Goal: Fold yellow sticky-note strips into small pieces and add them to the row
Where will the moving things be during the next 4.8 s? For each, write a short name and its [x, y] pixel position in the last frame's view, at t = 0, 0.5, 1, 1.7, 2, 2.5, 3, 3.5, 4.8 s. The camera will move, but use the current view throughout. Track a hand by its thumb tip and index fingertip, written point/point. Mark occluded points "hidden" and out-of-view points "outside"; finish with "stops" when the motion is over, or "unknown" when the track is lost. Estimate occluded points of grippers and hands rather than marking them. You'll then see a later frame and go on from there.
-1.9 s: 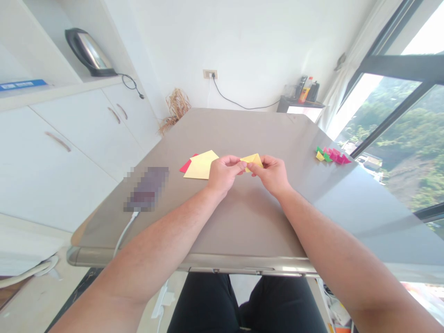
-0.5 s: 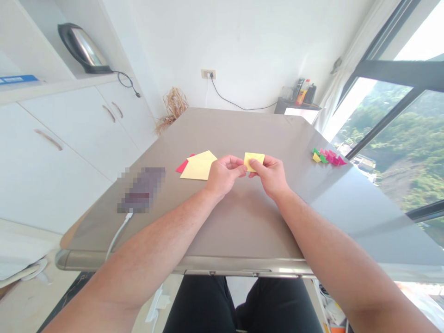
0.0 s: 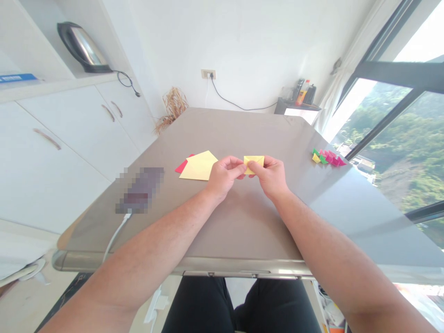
folded yellow paper: [253, 164] [250, 167] [249, 168] [249, 169] [243, 163] [239, 160] [242, 162] [241, 163] [247, 161]
left hand: [249, 167]/[243, 167] [246, 164]/[242, 165] [244, 164]/[241, 168] [246, 166]/[241, 170] [240, 160]/[237, 165] [242, 162]/[238, 167] [241, 161]/[237, 170] [238, 159]/[236, 165] [240, 168]/[245, 167]

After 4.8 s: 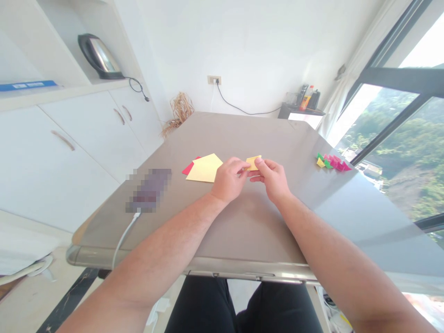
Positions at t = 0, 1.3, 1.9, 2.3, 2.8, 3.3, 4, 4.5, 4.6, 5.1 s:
folded yellow paper: [253, 164] [250, 170] [250, 168] [249, 165] [249, 166] [249, 165] [247, 168] stops
left hand: [245, 171]/[250, 169] [247, 169]/[245, 165] [242, 168]/[243, 165] [243, 164]/[243, 162] [242, 164]/[243, 163] [242, 164]/[243, 162] [240, 165]/[242, 162] [238, 167]/[238, 163] [238, 167]/[239, 164] [244, 164]/[241, 160]
right hand: [254, 160]/[251, 166] [253, 172]/[247, 167] [255, 171]/[247, 162] [257, 169]/[247, 161] [258, 170]/[248, 160] [258, 170]/[247, 159] [257, 171]/[247, 162] [256, 172]/[248, 171] [256, 172]/[248, 171] [253, 171]/[248, 163]

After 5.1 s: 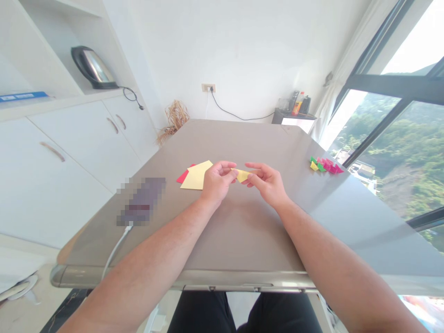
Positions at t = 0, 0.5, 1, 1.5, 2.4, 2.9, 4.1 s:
left hand: [239, 171]/[236, 167] [244, 175]/[242, 176] [244, 177]/[241, 180] [244, 175]/[240, 181] [243, 176]/[240, 176] [243, 178]/[240, 178] [237, 172]/[234, 175]
right hand: [247, 178]/[243, 170] [244, 179]/[245, 183] [246, 182]/[247, 186] [248, 182]/[248, 186] [245, 176]/[248, 179] [244, 178]/[246, 180] [245, 178]/[247, 183]

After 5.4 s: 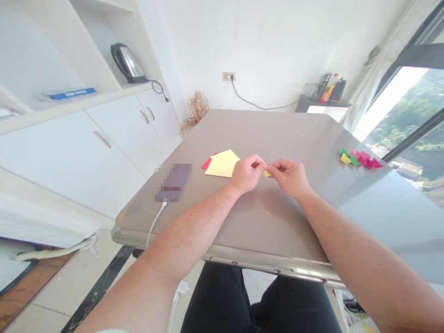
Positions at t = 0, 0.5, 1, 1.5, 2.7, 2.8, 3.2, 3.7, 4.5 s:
folded yellow paper: [266, 172] [265, 167] [263, 160] [267, 165] [266, 167] [266, 168] [267, 169] [266, 167] [266, 159]
left hand: [265, 165]/[265, 169] [262, 161]/[262, 165] [266, 160]/[266, 156] [268, 171]/[273, 157] [264, 172]/[271, 159] [264, 172]/[270, 159] [268, 173]/[270, 162] [268, 169]/[267, 159] [265, 158]/[263, 156]
right hand: [268, 168]/[269, 173] [271, 167]/[272, 171] [267, 167]/[266, 171] [267, 169]/[267, 170] [270, 170]/[266, 167] [272, 170]/[266, 166] [273, 171]/[268, 165] [273, 168]/[268, 168] [265, 166]/[263, 163]

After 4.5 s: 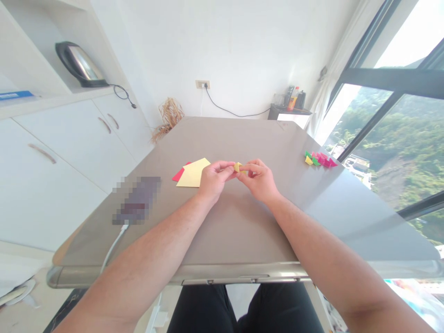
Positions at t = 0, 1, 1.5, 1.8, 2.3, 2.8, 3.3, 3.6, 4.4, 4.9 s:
folded yellow paper: [238, 167] [242, 181] [242, 186] [242, 185] [241, 183] [240, 176] [238, 170] [235, 164] [235, 169] [235, 168]
left hand: [236, 166]/[235, 165] [241, 179]/[237, 185] [242, 183]/[239, 189] [241, 181]/[238, 187] [242, 180]/[237, 186] [242, 175]/[237, 179] [239, 174]/[237, 174] [235, 166]/[232, 170] [240, 172]/[232, 178] [241, 171]/[234, 177]
right hand: [237, 174]/[236, 171] [243, 182]/[248, 187] [245, 186]/[249, 191] [244, 185]/[248, 189] [244, 183]/[249, 188] [238, 175]/[246, 180] [242, 170]/[243, 171] [240, 174]/[244, 171] [241, 173]/[240, 174] [241, 174]/[243, 175]

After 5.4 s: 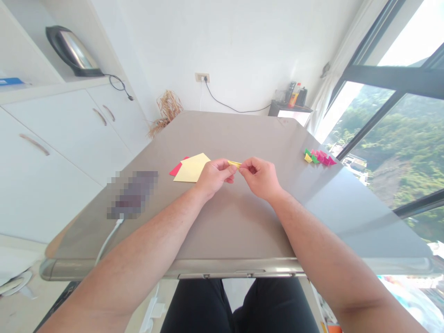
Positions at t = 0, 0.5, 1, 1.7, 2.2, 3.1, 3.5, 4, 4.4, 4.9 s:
right hand: [242, 169]/[243, 173] [241, 171]/[242, 170] [241, 163]/[241, 164] [238, 169]/[239, 164] [238, 169]/[238, 165] [236, 167]/[239, 169] [236, 168]/[241, 172] [235, 172]/[241, 175] [234, 176]/[239, 177] [233, 175]/[239, 180]

